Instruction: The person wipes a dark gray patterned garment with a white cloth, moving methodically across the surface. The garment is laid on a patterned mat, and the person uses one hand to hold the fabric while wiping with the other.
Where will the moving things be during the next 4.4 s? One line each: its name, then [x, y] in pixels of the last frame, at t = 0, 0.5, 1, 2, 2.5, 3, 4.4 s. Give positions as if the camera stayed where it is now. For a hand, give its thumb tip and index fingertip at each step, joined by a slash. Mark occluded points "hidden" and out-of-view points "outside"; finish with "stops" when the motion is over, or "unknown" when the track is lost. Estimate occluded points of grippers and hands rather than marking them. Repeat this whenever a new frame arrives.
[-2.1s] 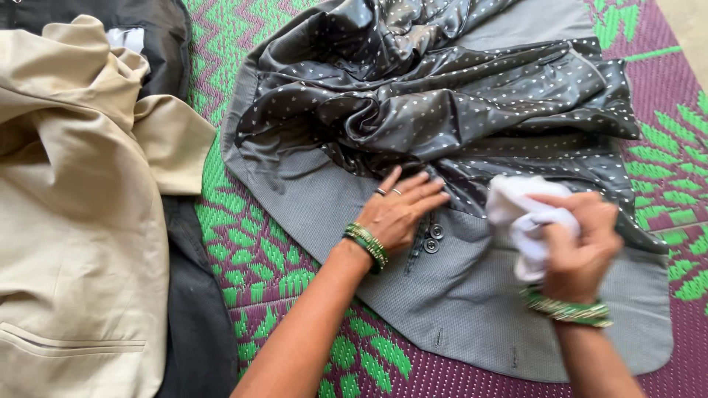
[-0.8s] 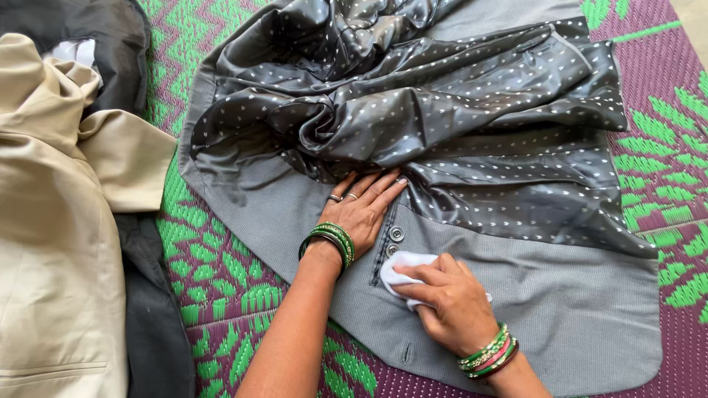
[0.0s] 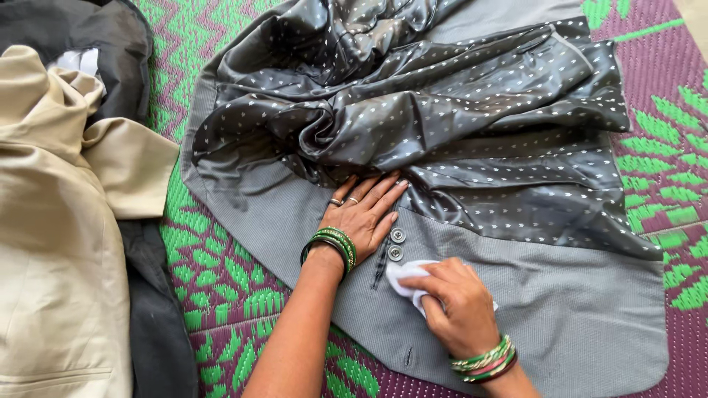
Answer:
white cloth: [416, 281] [423, 268] [504, 237] [605, 223] [535, 200] [442, 216] [478, 225]
left hand: [393, 218]/[401, 182] [393, 216]/[402, 181] [391, 215]/[395, 176] [402, 232]/[402, 193] [399, 232]/[401, 192] [410, 236]/[405, 198] [408, 233]/[406, 194]
right hand: [417, 295]/[402, 275] [428, 288]/[413, 267] [512, 257]/[497, 230] [596, 235]/[597, 203] [516, 226]/[523, 196] [437, 249]/[429, 214] [474, 264]/[470, 224]

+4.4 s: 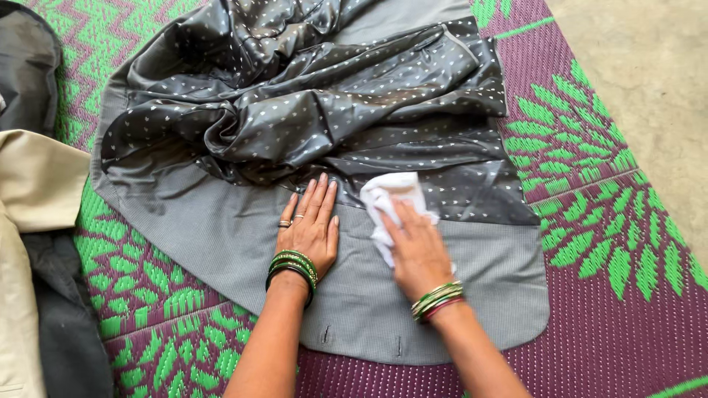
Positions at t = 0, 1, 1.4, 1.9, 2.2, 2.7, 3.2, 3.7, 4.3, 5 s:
white cloth: [393, 208] [489, 229] [489, 229] [489, 229] [489, 229] [469, 208] [456, 196] [521, 187] [489, 169] [509, 174]
gray jacket with dotted lining: [323, 153] [351, 151] [351, 146] [339, 147] [332, 152] [326, 151] stops
left hand: [334, 222]/[330, 184] [499, 163]/[519, 154] [516, 169]/[522, 169] [517, 127]/[524, 122] [511, 132]/[519, 122] [504, 160]/[515, 130] [390, 210]/[384, 168] [387, 210]/[372, 164] [366, 205]/[358, 163] [367, 205]/[356, 164]
right hand: [396, 245]/[388, 208] [544, 222]/[551, 204] [546, 234]/[527, 206] [548, 234]/[536, 201] [519, 224]/[533, 186] [448, 240]/[458, 195] [439, 232]/[452, 197] [514, 201]/[515, 173] [474, 189]/[476, 169] [489, 193]/[493, 165]

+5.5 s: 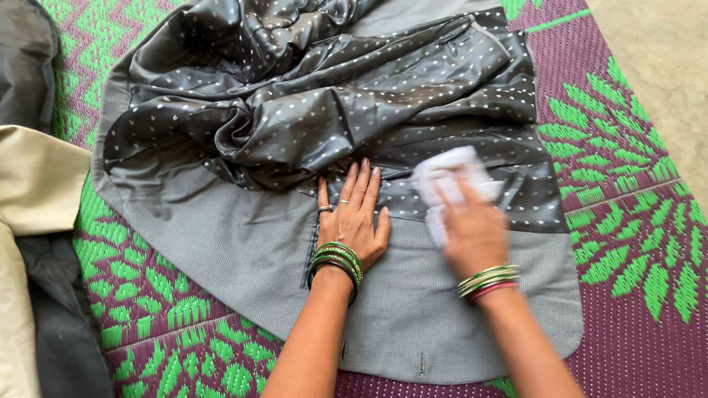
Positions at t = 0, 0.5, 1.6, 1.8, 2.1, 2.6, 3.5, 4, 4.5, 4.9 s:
white cloth: [454, 186] [433, 187] [555, 192] [451, 204] [493, 211] [534, 214] [311, 244] [304, 252] [276, 229] [276, 229]
gray jacket with dotted lining: [337, 153] [337, 153] [337, 153] [337, 153] [337, 153] [337, 153] [337, 153] [337, 153] [400, 159] [399, 164]
left hand: [383, 211]/[371, 168] [382, 212]/[372, 168] [380, 211]/[370, 168] [377, 209]/[370, 169] [377, 209]/[369, 172] [326, 253]/[325, 208] [294, 273]/[292, 238] [202, 252]/[168, 241] [221, 232]/[226, 216] [239, 251]/[233, 246]
right hand: [444, 217]/[440, 188] [434, 223]/[428, 198] [538, 209]/[549, 176] [447, 236]/[448, 214] [472, 232]/[481, 212] [533, 235]/[524, 206] [309, 280]/[297, 246] [304, 289]/[306, 252] [302, 249]/[306, 258] [301, 252]/[299, 252]

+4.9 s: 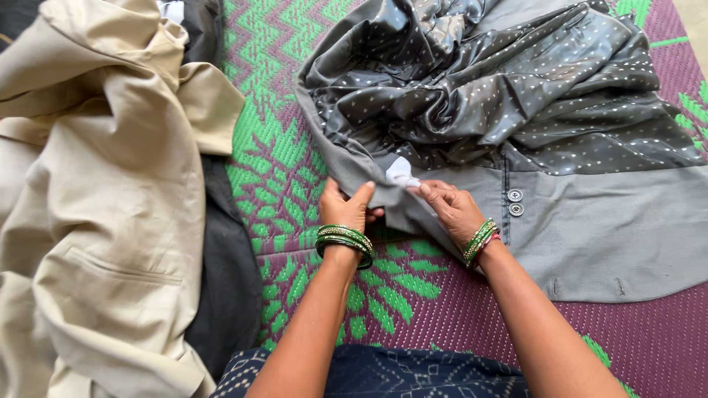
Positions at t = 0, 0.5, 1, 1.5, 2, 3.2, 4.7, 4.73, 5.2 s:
white cloth: [403, 174] [416, 191] [421, 185] [393, 227] [402, 200] [450, 205] [393, 182] [392, 183] [468, 197]
left hand: [371, 185]/[360, 183] [377, 230]/[353, 219] [339, 216]/[326, 194] [337, 223]/[339, 190] [359, 221]/[349, 185] [353, 215]/[335, 178] [351, 222]/[353, 183] [351, 222]/[354, 183] [364, 221]/[354, 183]
right hand: [422, 191]/[413, 195] [397, 238]/[410, 196] [415, 213]/[415, 181] [431, 263]/[415, 246] [372, 223]/[376, 207] [449, 213]/[449, 187] [375, 210]/[379, 174] [374, 213]/[376, 176] [448, 208]/[452, 180]

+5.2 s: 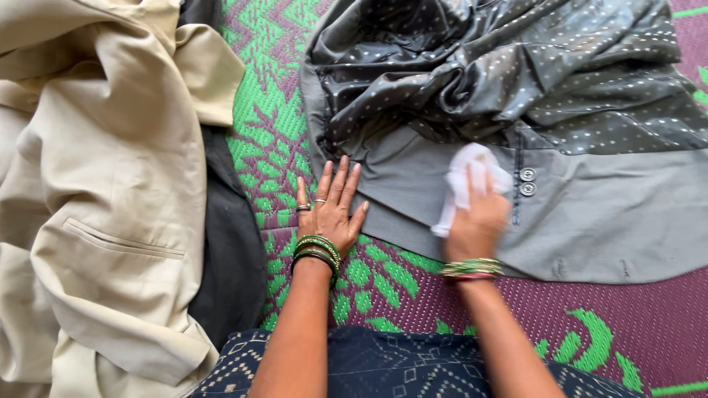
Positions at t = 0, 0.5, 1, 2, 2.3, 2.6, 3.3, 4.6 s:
white cloth: [473, 181] [501, 204] [491, 206] [583, 223] [554, 228] [659, 223] [683, 224] [676, 174]
left hand: [365, 204]/[357, 164] [362, 211]/[359, 169] [451, 227]/[442, 187] [480, 223]/[487, 177] [503, 233]/[503, 192] [506, 224]/[510, 186] [540, 212]/[534, 172] [532, 203]/[530, 164]
right hand: [452, 192]/[458, 163] [486, 226]/[494, 187] [490, 240]/[483, 199] [578, 245]/[586, 207] [556, 272]/[543, 231] [650, 243]/[671, 210] [664, 253]/[675, 212] [673, 180]/[677, 158]

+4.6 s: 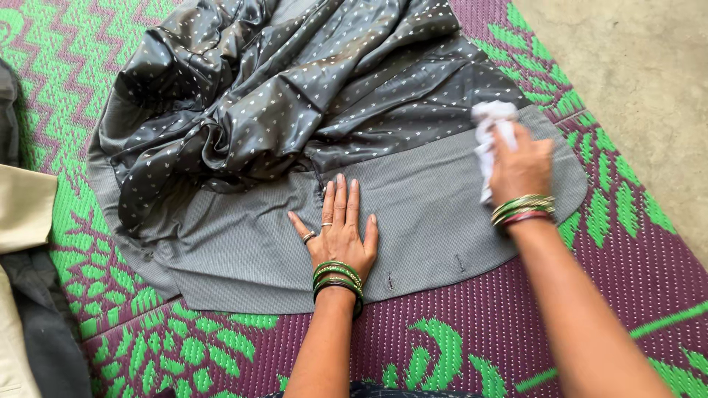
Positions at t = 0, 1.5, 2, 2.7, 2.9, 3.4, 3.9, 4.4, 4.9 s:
white cloth: [493, 139] [509, 140] [496, 143] [524, 131] [453, 163] [527, 130] [488, 160] [418, 205] [409, 202]
right hand: [494, 146]/[489, 124] [514, 154]/[506, 125] [495, 148]/[501, 137] [516, 144]/[518, 123] [460, 181]/[454, 151] [521, 156]/[519, 125] [486, 182]/[489, 160] [444, 251]/[430, 228] [420, 238]/[416, 212]

